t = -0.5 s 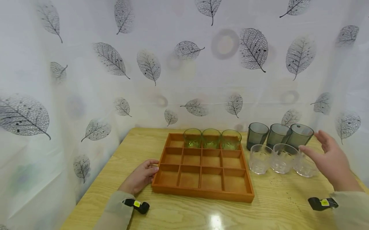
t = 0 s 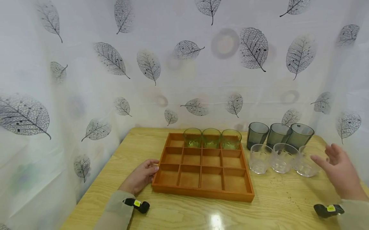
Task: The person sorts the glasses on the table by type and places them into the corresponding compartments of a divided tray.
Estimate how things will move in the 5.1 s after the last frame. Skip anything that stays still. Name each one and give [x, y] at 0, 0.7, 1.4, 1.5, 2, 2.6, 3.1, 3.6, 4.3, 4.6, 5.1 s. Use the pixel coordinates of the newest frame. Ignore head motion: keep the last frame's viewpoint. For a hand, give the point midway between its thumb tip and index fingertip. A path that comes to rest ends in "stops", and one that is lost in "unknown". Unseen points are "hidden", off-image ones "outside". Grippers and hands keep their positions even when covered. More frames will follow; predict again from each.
clear glass tumbler: [310, 162] [310, 162] [313, 163] [314, 162] [319, 156] [318, 149] [294, 142] [267, 136] [233, 133] [219, 134] [200, 143]
right hand: [323, 149] [314, 157] [314, 157] [315, 157] [318, 152] [318, 139] [297, 133] [268, 128] [235, 124] [220, 126] [201, 135]

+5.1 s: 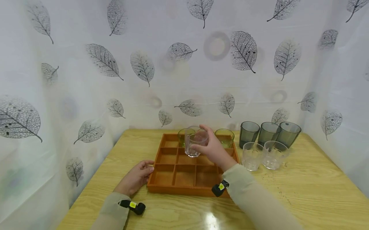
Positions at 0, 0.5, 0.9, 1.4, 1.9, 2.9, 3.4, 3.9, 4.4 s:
clear glass tumbler: [195, 142] [189, 146] [188, 151] stops
right hand: [195, 134] [189, 141] [187, 148] [187, 150] [187, 149] [197, 138] [211, 134] [231, 133] [256, 136]

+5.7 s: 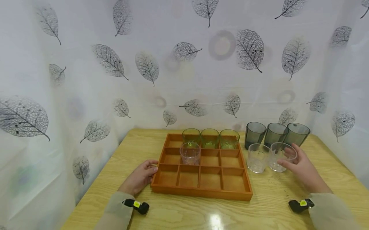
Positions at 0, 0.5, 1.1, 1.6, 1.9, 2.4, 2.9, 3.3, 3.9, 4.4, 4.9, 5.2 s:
clear glass tumbler: [281, 157] [282, 157] [282, 157] [283, 156] [284, 155] [289, 148] [281, 141] [265, 140] [247, 138] [226, 141] [215, 148] [213, 151]
right hand: [287, 151] [285, 152] [283, 153] [285, 151] [286, 150] [290, 143] [283, 135] [268, 132] [247, 129] [227, 134] [216, 142] [213, 145]

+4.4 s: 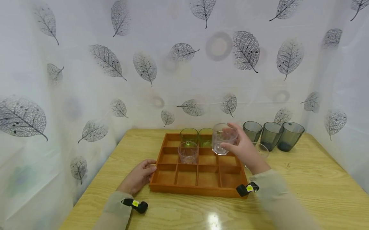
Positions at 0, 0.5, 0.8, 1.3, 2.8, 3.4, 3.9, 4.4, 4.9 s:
clear glass tumbler: [224, 139] [213, 147] [211, 149] [210, 152] stops
right hand: [224, 133] [213, 141] [211, 144] [209, 149] [212, 144] [218, 140] [223, 136] [231, 135] [244, 135]

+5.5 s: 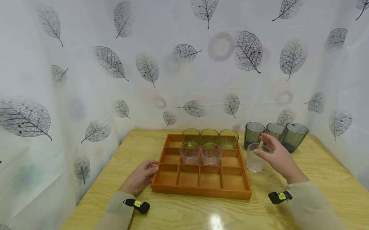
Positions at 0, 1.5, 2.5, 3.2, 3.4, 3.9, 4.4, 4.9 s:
clear glass tumbler: [257, 158] [257, 157] [257, 155] [256, 149] [254, 147] [244, 146] [237, 148] [236, 151]
right hand: [259, 141] [259, 152] [259, 149] [258, 142] [256, 140] [246, 139] [239, 141] [237, 145]

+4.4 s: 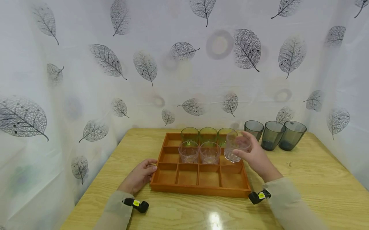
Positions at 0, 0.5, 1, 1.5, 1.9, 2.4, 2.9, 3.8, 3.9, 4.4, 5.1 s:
clear glass tumbler: [236, 147] [235, 150] [233, 153] stops
right hand: [238, 140] [236, 144] [233, 148] [232, 150] [233, 149] [236, 147] [243, 143] [272, 130] [276, 128] [298, 120] [301, 124]

